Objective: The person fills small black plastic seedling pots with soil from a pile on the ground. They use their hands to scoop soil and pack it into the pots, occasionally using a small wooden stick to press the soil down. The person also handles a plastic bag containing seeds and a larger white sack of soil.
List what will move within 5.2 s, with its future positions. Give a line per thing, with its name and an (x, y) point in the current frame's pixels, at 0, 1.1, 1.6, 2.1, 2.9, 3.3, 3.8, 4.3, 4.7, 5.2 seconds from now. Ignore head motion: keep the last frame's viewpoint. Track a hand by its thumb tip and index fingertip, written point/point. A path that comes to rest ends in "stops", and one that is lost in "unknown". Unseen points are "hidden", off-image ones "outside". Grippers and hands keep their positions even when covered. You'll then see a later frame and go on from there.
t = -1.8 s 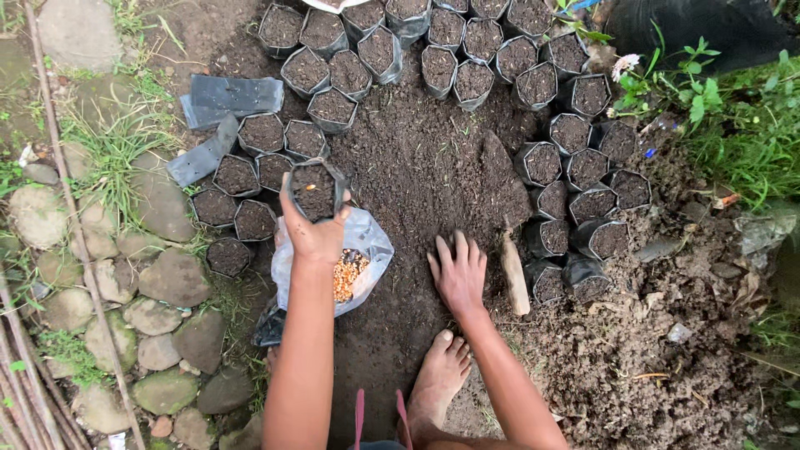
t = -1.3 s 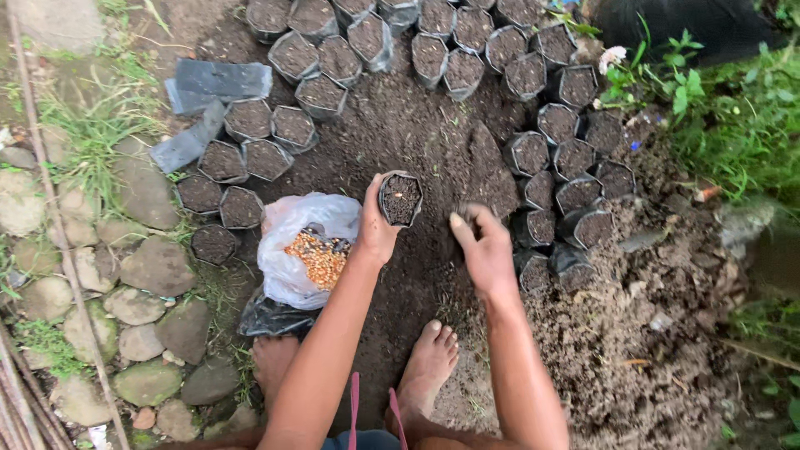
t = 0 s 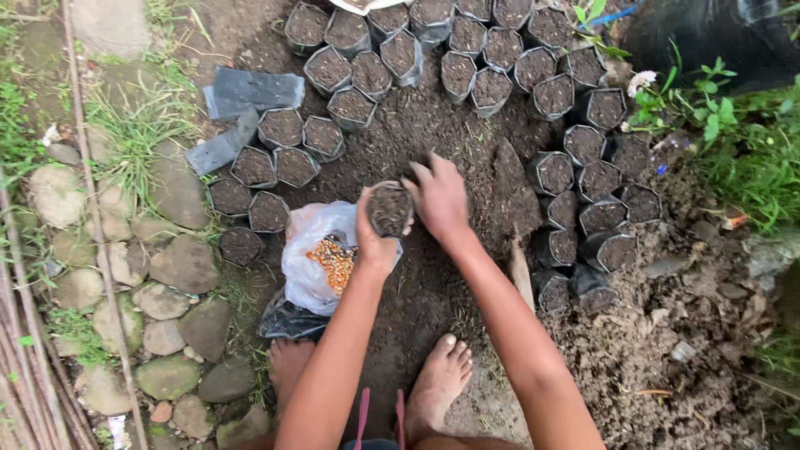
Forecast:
soil-filled black seedling pot: (389, 210) (440, 217) (452, 227) (465, 230) (472, 239) (451, 235) (407, 211) (436, 228) (458, 232) (460, 238)
left hand: (365, 187)/(392, 182) (420, 192)/(440, 188) (439, 198)/(460, 195) (447, 203)/(470, 201) (446, 205)/(487, 218) (433, 206)/(464, 206) (377, 186)/(417, 186) (409, 201)/(437, 203) (437, 205)/(459, 205) (443, 209)/(467, 208)
right hand: (404, 183)/(413, 165) (468, 227)/(478, 203) (443, 267)/(461, 221) (467, 262)/(505, 212) (447, 260)/(488, 214) (451, 288)/(470, 237) (435, 270)/(453, 246) (484, 263)/(486, 259) (486, 249)/(488, 219) (458, 275)/(484, 220)

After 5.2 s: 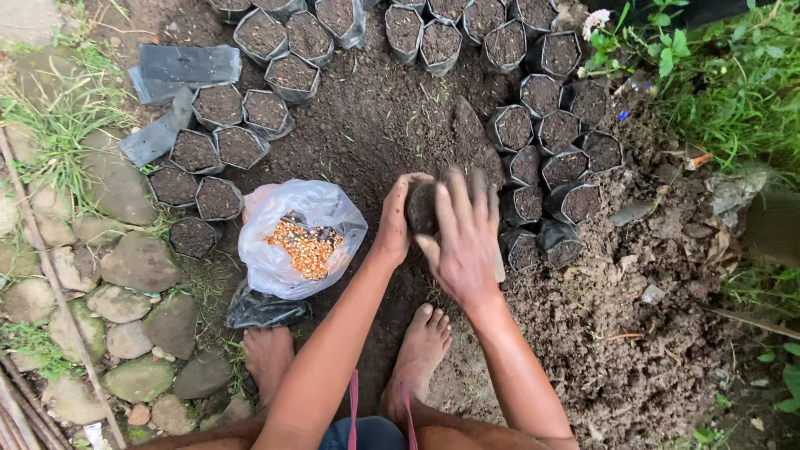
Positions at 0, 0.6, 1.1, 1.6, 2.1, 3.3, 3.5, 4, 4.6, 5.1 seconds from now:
soil-filled black seedling pot: (422, 207) (423, 207) (424, 207) (423, 210) (416, 209) (411, 213) (425, 218) (426, 224) (432, 226) (429, 213)
left hand: (401, 180)/(427, 176) (407, 195)/(425, 174) (400, 183)/(424, 176) (399, 184)/(426, 178) (389, 181)/(425, 177) (402, 180)/(427, 189) (422, 191)/(440, 185) (413, 189)/(437, 187) (414, 187)/(429, 192) (403, 181)/(438, 184)
right hand: (415, 245)/(438, 186) (423, 252)/(448, 184) (431, 253)/(454, 184) (420, 256)/(447, 191) (412, 250)/(435, 197) (391, 252)/(401, 207) (411, 257)/(446, 183) (422, 250)/(427, 192) (431, 254)/(434, 197) (418, 249)/(454, 189)

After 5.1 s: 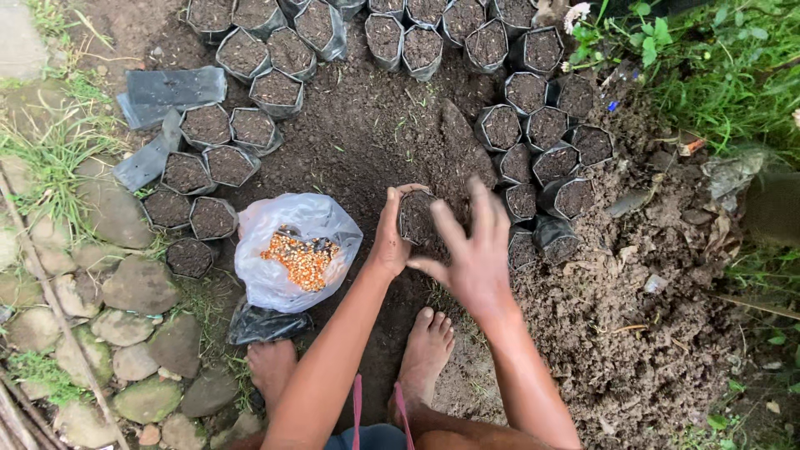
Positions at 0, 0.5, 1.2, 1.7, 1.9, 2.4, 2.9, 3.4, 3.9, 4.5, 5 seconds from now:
soil-filled black seedling pot: (418, 219) (423, 221) (423, 221) (363, 198) (376, 204) (375, 204) (397, 211) (397, 217) (406, 234) (603, 302) (533, 277)
left hand: (389, 188)/(426, 188) (394, 194)/(426, 189) (398, 197)/(430, 195) (335, 175)/(360, 168) (353, 181)/(376, 175) (352, 183)/(377, 174) (372, 187)/(395, 181) (375, 191)/(402, 185) (390, 213)/(413, 195) (387, 197)/(393, 218) (394, 199)/(399, 204)
right hand: (406, 256)/(436, 195) (397, 258)/(412, 209) (396, 262)/(408, 212) (402, 233)/(406, 214) (424, 228)/(425, 223) (420, 262)/(423, 253) (406, 232)/(414, 199) (380, 249)/(393, 200) (403, 267)/(401, 203) (578, 313)/(623, 287) (508, 281)/(553, 259)

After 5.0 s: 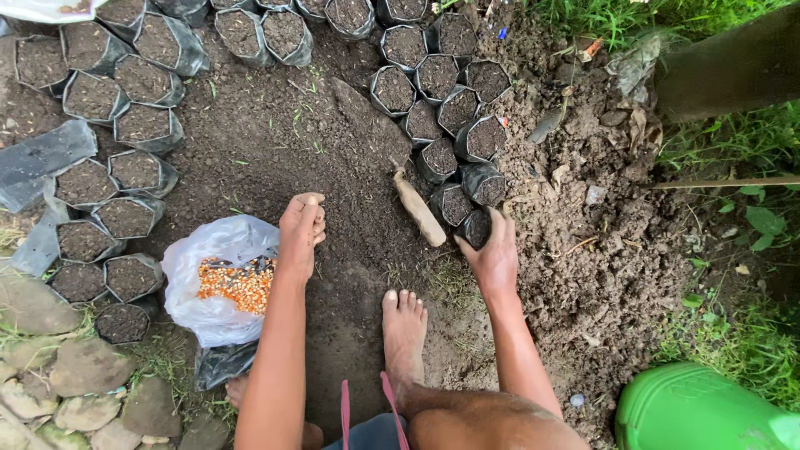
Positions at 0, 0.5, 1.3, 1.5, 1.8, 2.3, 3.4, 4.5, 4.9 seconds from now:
empty black plastic seedling bag: (225, 364) (225, 364) (225, 364) (217, 370) (238, 362) (274, 168) (277, 122) (272, 232) (300, 233)
left hand: (314, 197)/(323, 200) (330, 212)/(331, 205) (108, 208)/(102, 176) (67, 246)/(52, 209) (117, 272)/(124, 253) (214, 131)/(240, 123) (210, 69)/(204, 71) (228, 111)/(278, 160) (266, 147)/(282, 170)
right hand: (455, 240)/(489, 206) (460, 247)/(508, 217) (258, 359)/(231, 360) (262, 351)/(258, 348) (261, 374)/(261, 357) (358, 180)/(346, 173) (345, 176)/(338, 156) (289, 168)/(307, 181) (292, 157)/(291, 144)

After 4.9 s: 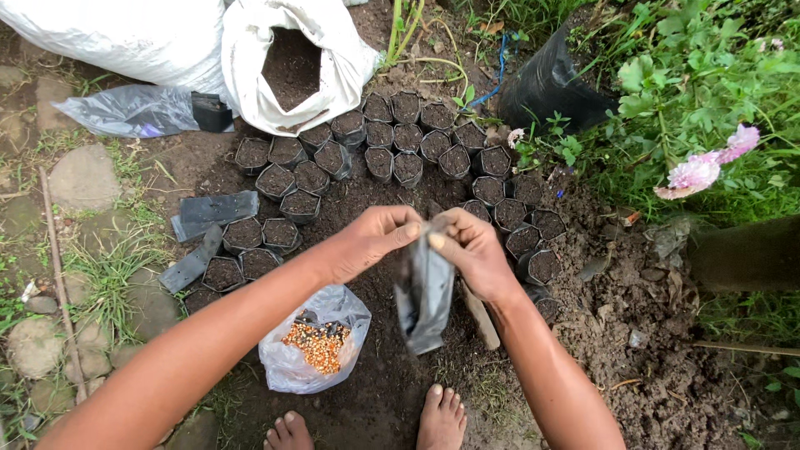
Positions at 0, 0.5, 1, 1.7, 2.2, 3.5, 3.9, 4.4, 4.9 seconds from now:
empty black plastic seedling bag: (425, 288) (419, 285) (436, 254) (450, 238) (447, 241) (425, 258) (428, 260) (427, 264) (418, 262)
left hand: (423, 227)/(423, 244) (416, 246)/(422, 238) (408, 222)/(408, 219) (412, 239)/(405, 244) (414, 234)/(436, 212) (430, 218)/(418, 243) (428, 214)/(405, 253) (433, 223)/(434, 235) (429, 210)/(429, 224)
right hand: (431, 237)/(430, 230) (428, 265)/(426, 246) (449, 231)/(455, 239) (451, 230)/(473, 232) (465, 232)/(466, 222) (450, 237)/(450, 230) (452, 229)/(446, 210) (451, 235)/(446, 235) (435, 245)/(430, 240)

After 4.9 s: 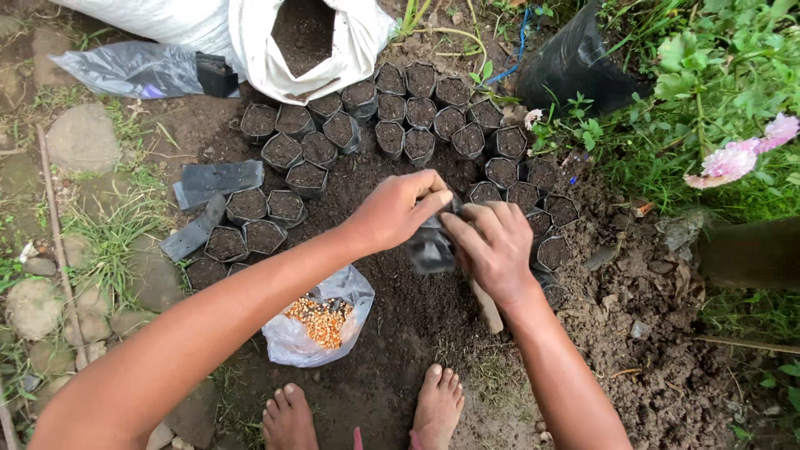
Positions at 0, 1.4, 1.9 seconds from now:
empty black plastic seedling bag: (432, 241) (439, 234) (440, 224)
left hand: (447, 187)/(445, 203) (436, 183)/(434, 216) (433, 171)/(421, 204)
right hand: (451, 225)/(446, 219) (450, 232)/(458, 200) (473, 214)/(476, 232)

